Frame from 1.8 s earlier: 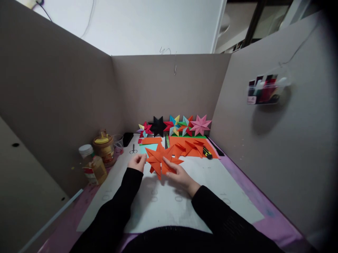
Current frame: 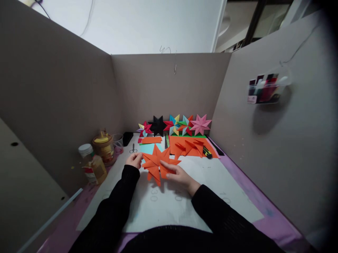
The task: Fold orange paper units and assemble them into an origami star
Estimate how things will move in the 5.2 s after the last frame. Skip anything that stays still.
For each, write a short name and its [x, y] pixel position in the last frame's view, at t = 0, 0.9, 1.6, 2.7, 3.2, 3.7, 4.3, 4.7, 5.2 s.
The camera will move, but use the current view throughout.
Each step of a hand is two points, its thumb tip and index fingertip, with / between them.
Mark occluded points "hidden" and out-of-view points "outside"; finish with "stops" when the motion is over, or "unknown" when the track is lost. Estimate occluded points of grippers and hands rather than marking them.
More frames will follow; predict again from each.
orange origami star: [159, 163] [161, 161] [158, 160] [156, 162] [158, 165] [160, 166] [160, 164] [164, 159] [165, 157]
left hand: [144, 153]/[142, 156] [156, 161]/[150, 155] [157, 162]/[156, 159] [154, 160]/[153, 156] [157, 163]/[153, 159] [156, 163]/[152, 159] [155, 160]/[150, 158] [160, 165]/[153, 160] [158, 161]/[152, 157]
right hand: [166, 176]/[161, 161] [167, 174]/[163, 160] [164, 180]/[159, 162] [178, 159]/[166, 158] [172, 167]/[164, 166] [167, 173]/[160, 165] [171, 166]/[162, 163] [173, 163]/[165, 157] [174, 162]/[167, 155]

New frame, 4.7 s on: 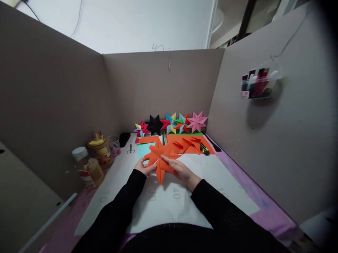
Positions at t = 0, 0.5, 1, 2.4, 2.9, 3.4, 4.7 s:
orange origami star: [161, 158] [162, 157] [186, 142] [161, 158] [154, 172] [164, 160] [163, 158]
folded orange paper unit: [177, 146] [177, 146] hidden hidden hidden [145, 161] hidden
left hand: [158, 165]/[151, 160] [155, 161]/[150, 157] [149, 150]/[147, 148] unknown
right hand: [170, 162]/[162, 157] [171, 161]/[164, 155] [192, 147]/[189, 141] [172, 162]/[162, 157] [169, 181]/[156, 171] [181, 161]/[166, 159] [184, 155]/[165, 158]

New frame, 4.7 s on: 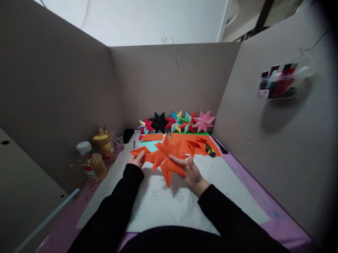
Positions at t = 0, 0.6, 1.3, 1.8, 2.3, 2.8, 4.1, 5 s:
orange origami star: [167, 157] [168, 157] [167, 159] [166, 162] [165, 163] [164, 163] [163, 165] [163, 167]
right hand: [190, 156]/[169, 157] [183, 161]/[170, 157] [186, 166]/[168, 160] [186, 164]/[168, 163] [185, 164]/[167, 163] [186, 165]/[166, 164] [183, 165]/[164, 165] [170, 178]/[163, 166]

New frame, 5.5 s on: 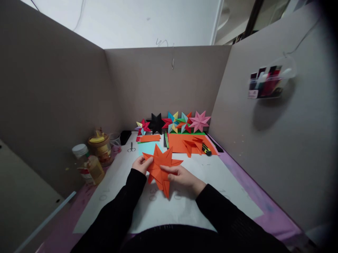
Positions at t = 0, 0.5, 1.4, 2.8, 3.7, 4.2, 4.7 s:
orange origami star: [161, 167] [161, 168] [155, 157] [152, 154] [157, 155] stops
left hand: [153, 158]/[150, 158] [145, 153]/[145, 151] [151, 156]/[149, 154] [148, 156]/[148, 156] unknown
right hand: [168, 177]/[160, 166] [168, 178]/[160, 166] [185, 155]/[175, 152] [181, 161]/[170, 168] [159, 178]/[157, 160] [162, 174]/[159, 157] [160, 177]/[160, 157]

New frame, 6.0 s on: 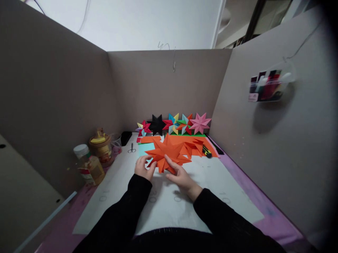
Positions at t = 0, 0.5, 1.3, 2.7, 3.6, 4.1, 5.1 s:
left hand: [154, 162]/[153, 159] [158, 164]/[159, 164] [159, 166]/[157, 164] [155, 160]/[154, 156] [157, 161]/[156, 155] [156, 161]/[155, 157] [151, 158]/[149, 156]

